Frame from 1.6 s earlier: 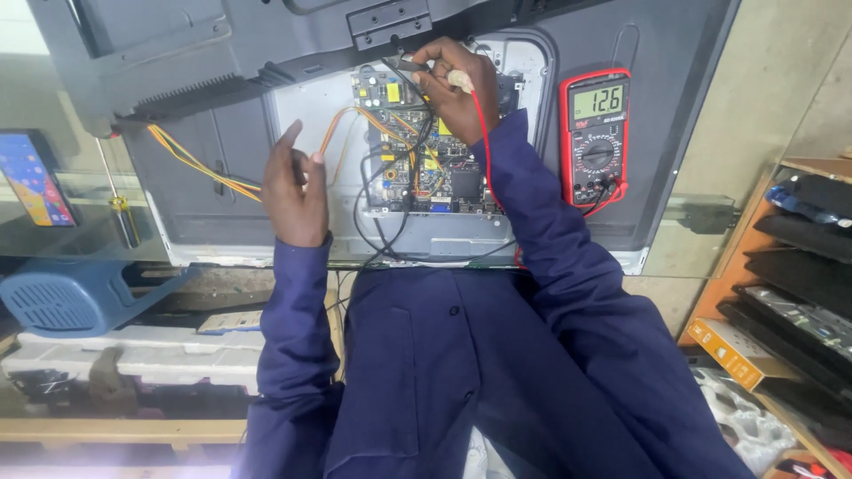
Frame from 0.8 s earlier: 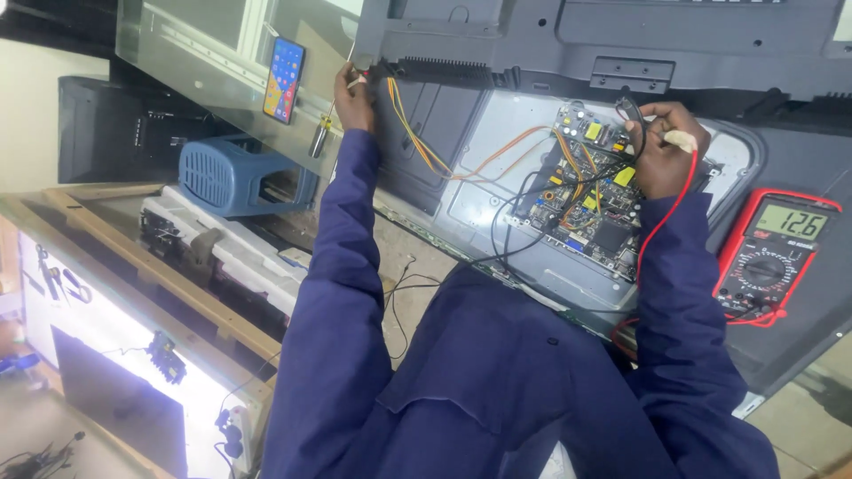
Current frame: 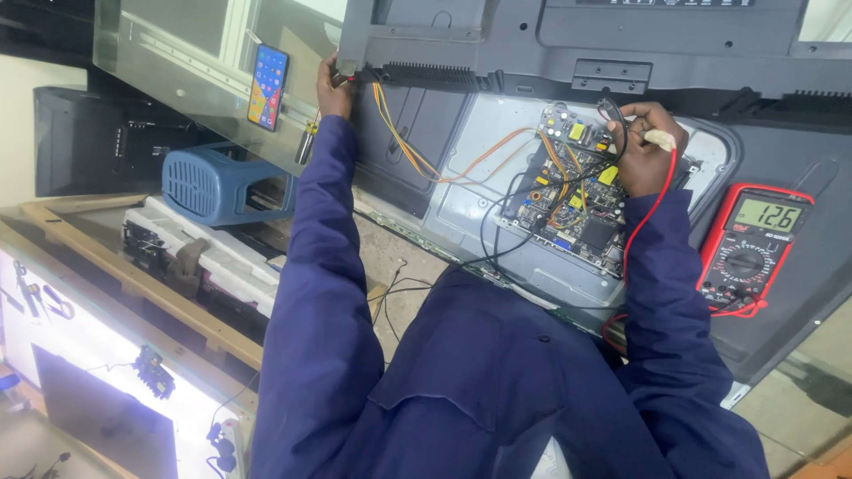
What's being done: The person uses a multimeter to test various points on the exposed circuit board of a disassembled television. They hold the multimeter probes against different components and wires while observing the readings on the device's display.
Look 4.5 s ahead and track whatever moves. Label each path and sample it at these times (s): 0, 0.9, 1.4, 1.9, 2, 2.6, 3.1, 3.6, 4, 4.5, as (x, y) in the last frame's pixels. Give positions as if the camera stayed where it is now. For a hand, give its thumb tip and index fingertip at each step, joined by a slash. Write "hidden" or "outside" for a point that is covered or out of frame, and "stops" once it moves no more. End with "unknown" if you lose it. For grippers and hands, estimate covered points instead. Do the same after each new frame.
black multimeter probe: (611, 110) (608, 114) (609, 115) (608, 115) (608, 115) (608, 115) (629, 124) (625, 120) stops
left hand: (351, 89)/(341, 51) (343, 57)/(338, 61) stops
right hand: (611, 114)/(621, 117) (608, 119)/(617, 121) (609, 119)/(619, 122) (609, 120)/(619, 123) (608, 121)/(619, 122) (610, 121)/(620, 123) (619, 127)/(624, 125) (624, 127)/(631, 125) stops

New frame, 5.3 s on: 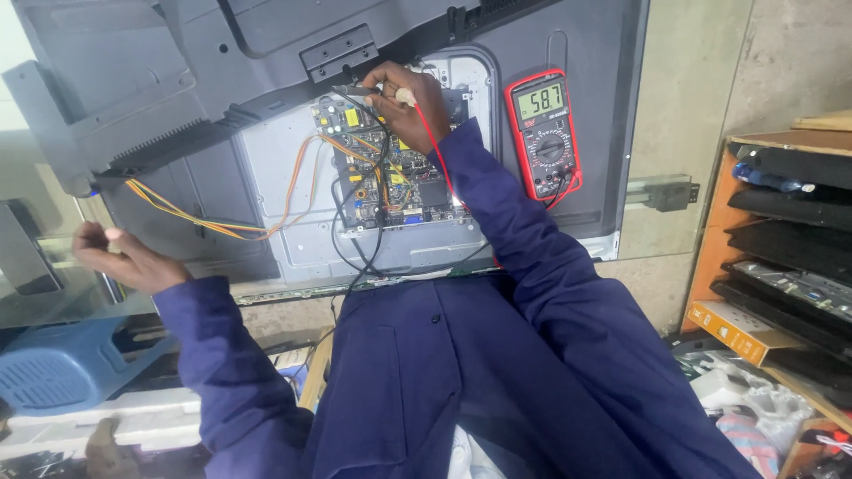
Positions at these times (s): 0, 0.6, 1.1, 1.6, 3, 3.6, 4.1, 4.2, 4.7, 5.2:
left hand: (106, 234)/(94, 225) (233, 262)/(221, 253) (307, 247)/(304, 239) (337, 246)/(345, 243) (338, 251)/(348, 246) (343, 258)/(351, 252) stops

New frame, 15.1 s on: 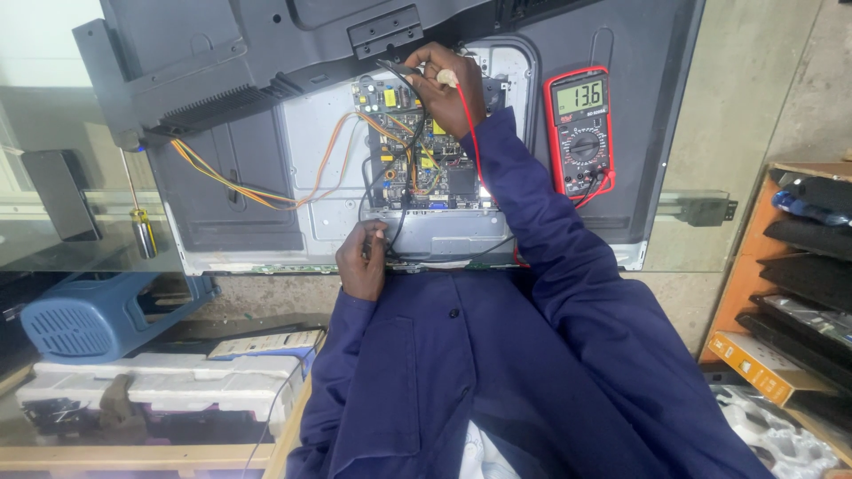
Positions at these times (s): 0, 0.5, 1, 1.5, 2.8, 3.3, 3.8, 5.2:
red multimeter probe with taped handle: (443, 76) (444, 75) (443, 76) (448, 75) (480, 86) (475, 85) (466, 79) (459, 71)
left hand: (376, 230)/(385, 227) (378, 229)/(387, 227) (388, 160)/(393, 143) (406, 57)/(414, 53) (401, 57)/(403, 68) (402, 58)/(404, 67) stops
right hand: (405, 75)/(409, 73) (404, 74)/(410, 73) (405, 76)/(410, 72) (411, 76)/(414, 70) (460, 69)/(453, 81) (459, 71)/(450, 80) (448, 64)/(450, 86) (446, 58)/(452, 76)

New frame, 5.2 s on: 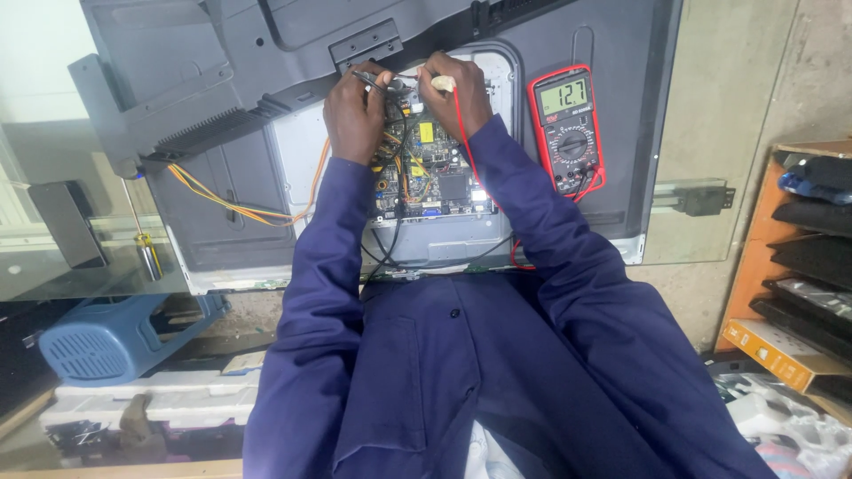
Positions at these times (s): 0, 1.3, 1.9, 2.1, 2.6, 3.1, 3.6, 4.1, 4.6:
red multimeter probe with taped handle: (437, 81) (440, 80) (427, 88) (422, 89) (412, 98) (420, 92) stops
left hand: (385, 71)/(384, 81) (384, 77)/(385, 82) (385, 80)/(386, 81) (384, 78)/(384, 75) (387, 79)/(383, 42) (350, 98)/(338, 70) (125, 204)/(112, 193) (121, 171)/(124, 172) (117, 172)/(123, 175)
right hand: (423, 69)/(430, 87) (423, 71)/(414, 74) (405, 77)/(392, 86) (401, 80)/(392, 79) (383, 90)/(380, 89) stops

